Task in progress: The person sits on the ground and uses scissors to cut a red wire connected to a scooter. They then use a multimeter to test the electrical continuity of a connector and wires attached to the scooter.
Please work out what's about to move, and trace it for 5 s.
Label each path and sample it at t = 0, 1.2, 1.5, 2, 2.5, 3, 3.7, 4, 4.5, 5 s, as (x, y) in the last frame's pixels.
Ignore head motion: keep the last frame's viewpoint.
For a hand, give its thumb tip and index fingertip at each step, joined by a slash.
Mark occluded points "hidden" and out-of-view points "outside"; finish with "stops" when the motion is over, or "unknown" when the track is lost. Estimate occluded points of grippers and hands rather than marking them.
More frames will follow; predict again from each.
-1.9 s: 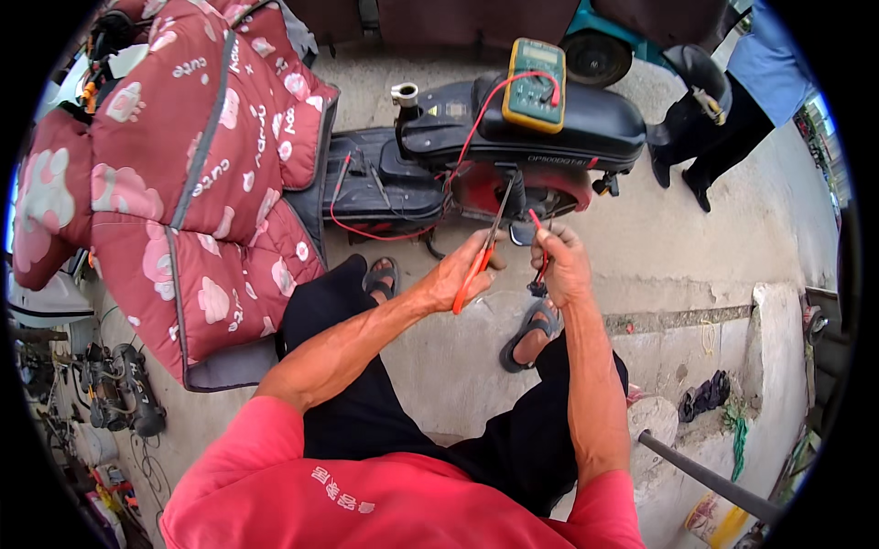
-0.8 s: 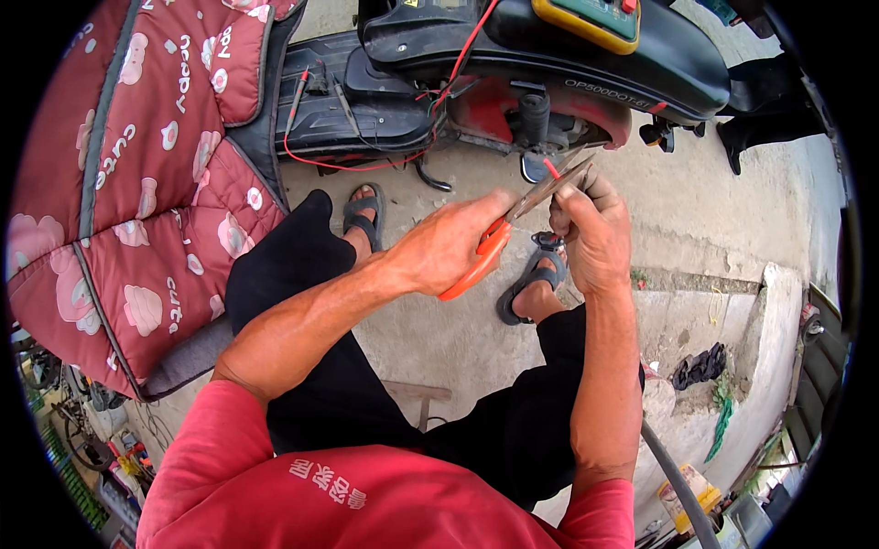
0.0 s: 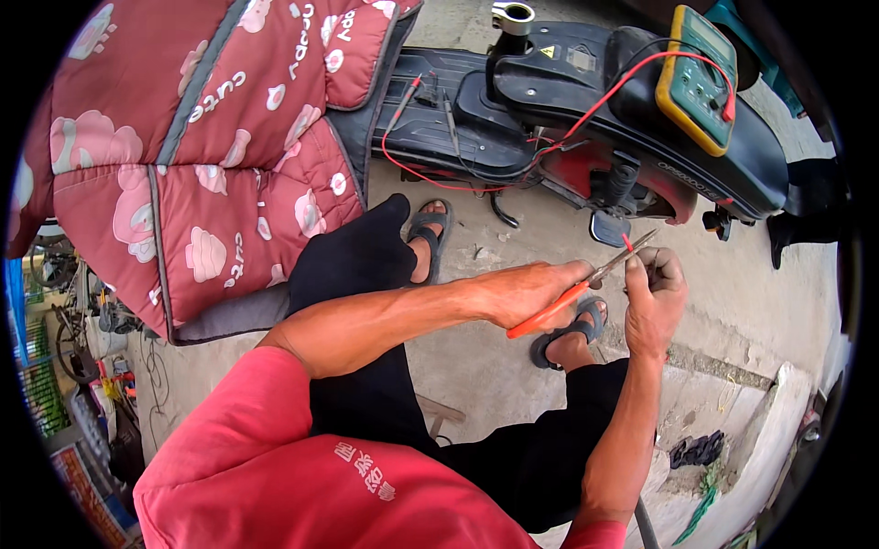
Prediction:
orange-handled scissors: (582, 285) (569, 285) (563, 288) (564, 289) (564, 283) (564, 287) (561, 294) stops
black connector with long red and black wires: (633, 255) (639, 282) (631, 282) (611, 289) (621, 284) (610, 301) (594, 308) (594, 310) (610, 313) (600, 308)
left hand: (564, 317)/(584, 288) (553, 318)/(572, 293) (545, 319)/(568, 296) (536, 324)/(573, 311) (544, 310)/(573, 286) (541, 305)/(569, 283) (537, 314)/(585, 281) (540, 312)/(587, 280) (538, 304)/(568, 281) (537, 312)/(581, 282)
right hand: (631, 258)/(636, 264) (622, 263)/(628, 267) (618, 267)/(621, 273) (623, 271)/(619, 279) (628, 266)/(621, 275) (626, 270)/(622, 279) (608, 271)/(612, 279) (614, 274)/(613, 281) (617, 282)/(614, 281) (605, 281)/(612, 291)

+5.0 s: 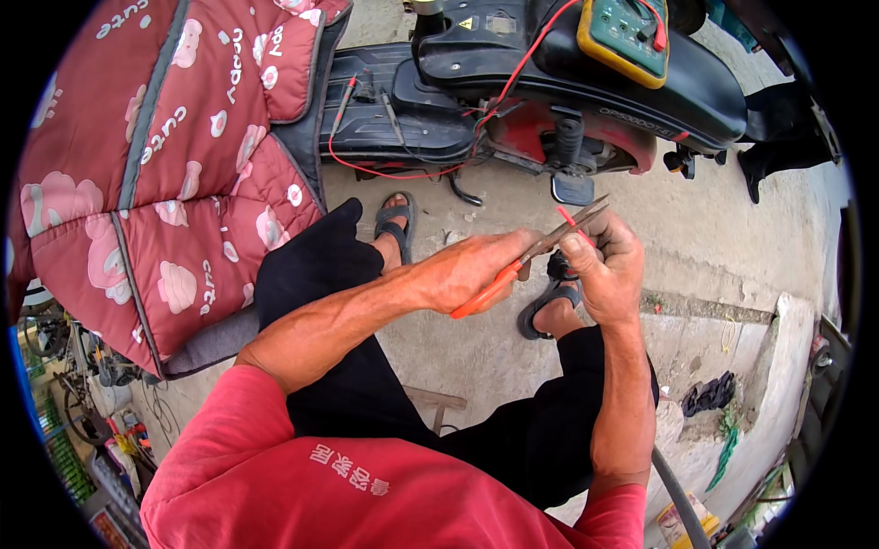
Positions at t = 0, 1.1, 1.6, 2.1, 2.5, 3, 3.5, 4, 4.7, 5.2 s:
orange-handled scissors: (521, 262) (488, 211) (505, 243) (386, 190) (330, 111) (322, 115) (311, 111) stops
black connector with long red and black wires: (563, 265) (565, 266) (579, 261) (592, 235) (584, 240) (579, 245) (576, 246) (578, 259) (597, 245) (557, 261)
black socket with short dark cable: (365, 89) (365, 89) (365, 89) (365, 89) (365, 89) (365, 89) (368, 90) (396, 97) (590, 228) (585, 231)
left hand: (503, 282)/(542, 243) (489, 234)/(509, 184) (521, 265)/(515, 241) (422, 197)/(404, 189) (335, 120)/(311, 114) (316, 112)/(304, 106) (377, 94)/(361, 91) (408, 114)/(388, 95) (571, 254)/(571, 200) (569, 234)/(576, 216)
right hand: (562, 236)/(573, 246) (572, 220)/(579, 233) (602, 208)/(586, 200) (607, 198)/(598, 184) (594, 201)/(586, 188) (595, 205)/(588, 192) (588, 206)/(583, 193) (606, 187)/(592, 177) (616, 182)/(604, 182) (612, 190)/(596, 183)

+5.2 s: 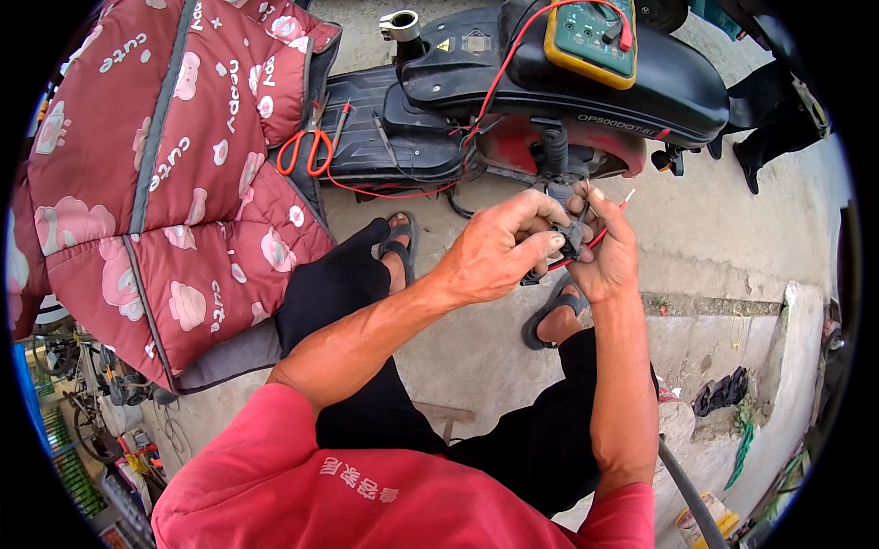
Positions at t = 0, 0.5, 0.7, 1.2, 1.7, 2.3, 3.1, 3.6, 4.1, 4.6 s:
black connector with long red and black wires: (547, 269) (544, 268) (545, 267) (545, 270) (544, 276) (553, 269) (542, 275) (571, 260) stops
black socket with short dark cable: (569, 236) (565, 235) (564, 235) (564, 237) (564, 239) (586, 237) (609, 228) stops
gray multimeter probe with black lead: (385, 139) (385, 139) (385, 139) (385, 139) (385, 139) (385, 139) (368, 148) (511, 220) (565, 268) (559, 265)
left hand: (553, 241)/(560, 223) (544, 236)/(553, 219) (543, 239)/(551, 222) (541, 234)/(549, 220) (540, 235)/(549, 219) (450, 176)/(449, 166) (376, 141)/(375, 147) (492, 243)/(498, 209) (529, 294)/(551, 255) (525, 292)/(544, 256)
right hand: (596, 194)/(581, 189) (595, 201)/(586, 180) (593, 202)/(589, 180) (591, 201)/(585, 188) (589, 201)/(580, 191) (605, 198)/(596, 188) (609, 192)/(599, 196) (628, 189)/(619, 195) stops

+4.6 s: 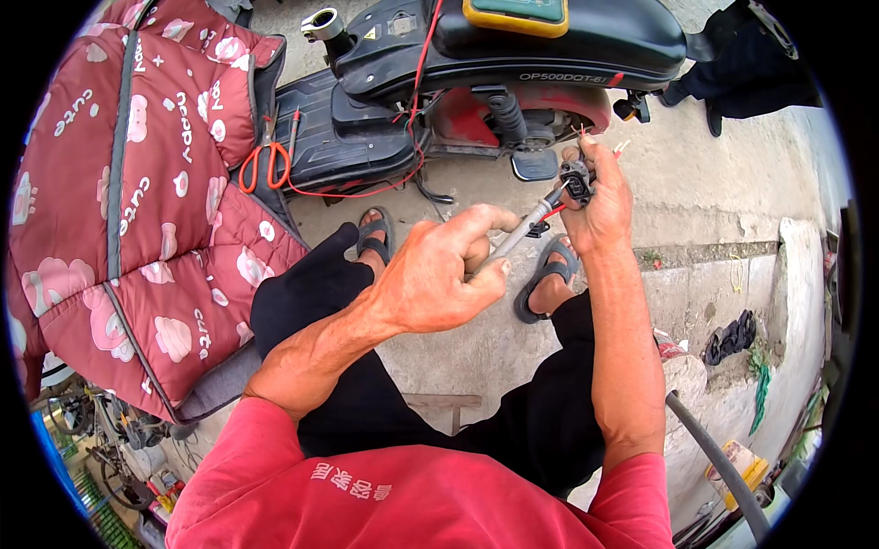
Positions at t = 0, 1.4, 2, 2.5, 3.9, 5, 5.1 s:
black connector with long red and black wires: (543, 224) (526, 228) (549, 207) (509, 249) (512, 252) (501, 256) (500, 256)
black socket with short dark cable: (578, 183) (543, 183) (540, 181) (548, 183) (539, 185) (524, 191) (524, 191)
gray multimeter probe with black lead: (519, 233) (507, 222) (515, 224) (524, 259) (523, 258) (513, 265) (516, 265)
gray multimeter probe with red tip and lead: (293, 136) (293, 136) (293, 136) (293, 136) (304, 118) (450, 113) (453, 114)
left hand: (489, 267)/(504, 227) (503, 243)/(500, 212) (513, 248)/(511, 206) (361, 126)/(355, 117) (306, 121)/(300, 115) (477, 128)/(480, 118) (481, 131)/(485, 121)
right hand: (591, 139)/(582, 144) (551, 146)/(543, 143) (553, 152)/(531, 144) (558, 152)/(537, 161) (550, 157)/(531, 164) (530, 157)/(512, 169) (529, 158)/(511, 170)

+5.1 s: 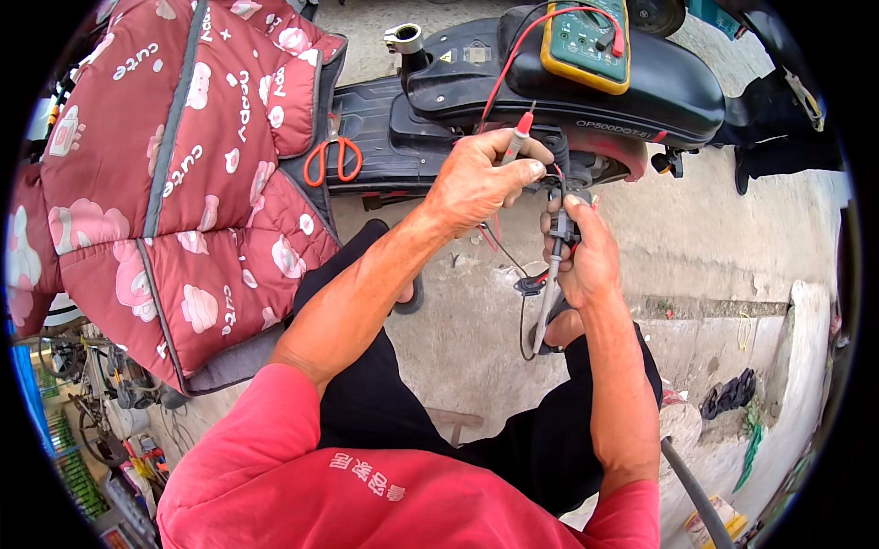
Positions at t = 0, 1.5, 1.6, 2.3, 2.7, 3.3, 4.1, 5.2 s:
black socket with short dark cable: (564, 228) (564, 243) (564, 241) (571, 225) (570, 227) (551, 233) (541, 229) (541, 224)
gray multimeter probe with black lead: (548, 294) (566, 312) (566, 310) (563, 295) (555, 295) (528, 299) (504, 300) (507, 295)
gray multimeter probe with red tip and lead: (514, 147) (499, 144) (497, 142) (520, 140) (513, 173) (512, 180) (514, 186) (510, 187)
left hand: (538, 167)/(541, 159) (527, 165)/(537, 163) (524, 162)/(536, 160) (522, 137)/(541, 153) (534, 168)/(545, 160) (536, 182)/(547, 175) (533, 182)/(542, 180) (530, 173)/(543, 173)
right hand: (574, 198)/(555, 207) (565, 208)/(550, 228) (567, 207)/(551, 227) (578, 195)/(563, 206) (582, 197)/(565, 207) (562, 203)/(547, 214) (562, 205)/(538, 210) (562, 204)/(539, 206)

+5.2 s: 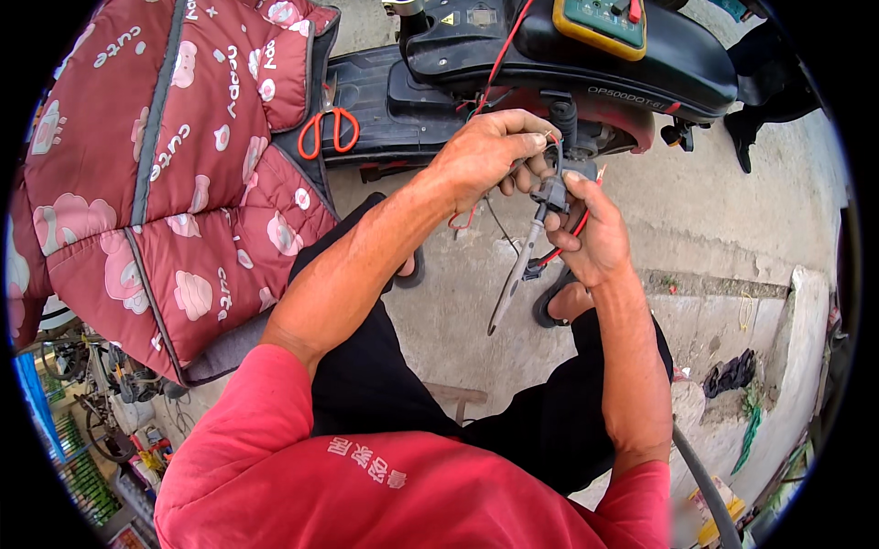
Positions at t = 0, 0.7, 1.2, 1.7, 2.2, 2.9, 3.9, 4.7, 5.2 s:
black connector with long red and black wires: (540, 264) (538, 267) (537, 266) (536, 263) (565, 249) (595, 207) (596, 187) (594, 174) (582, 173)
black socket with short dark cable: (552, 194) (551, 192) (551, 192) (566, 175) (558, 176) (577, 222) (557, 167) (560, 161) (553, 161)
gray multimeter probe with black lead: (518, 268) (518, 267) (518, 266) (544, 253) (522, 246) (536, 270) (508, 239) (531, 241) (528, 241)
gray multimeter probe with red tip and lead: (522, 154) (519, 157) (517, 156) (512, 160) (501, 199) (511, 237) (495, 208) (510, 193) (502, 193)
left hand: (541, 140)/(553, 140) (541, 139)/(553, 140) (542, 138)/(553, 136) (559, 151)/(541, 163) (549, 169)/(552, 180) (574, 207)/(575, 221) (550, 143)/(551, 167) (551, 141)/(565, 164) (544, 145)/(560, 165)
right hand: (575, 173)/(550, 175) (573, 173)/(554, 177) (573, 172)/(557, 177) (584, 159)/(571, 166) (628, 154)/(613, 158) (639, 148)/(613, 147) (608, 163)/(585, 160) (613, 158)/(598, 148) (575, 168)/(571, 155)

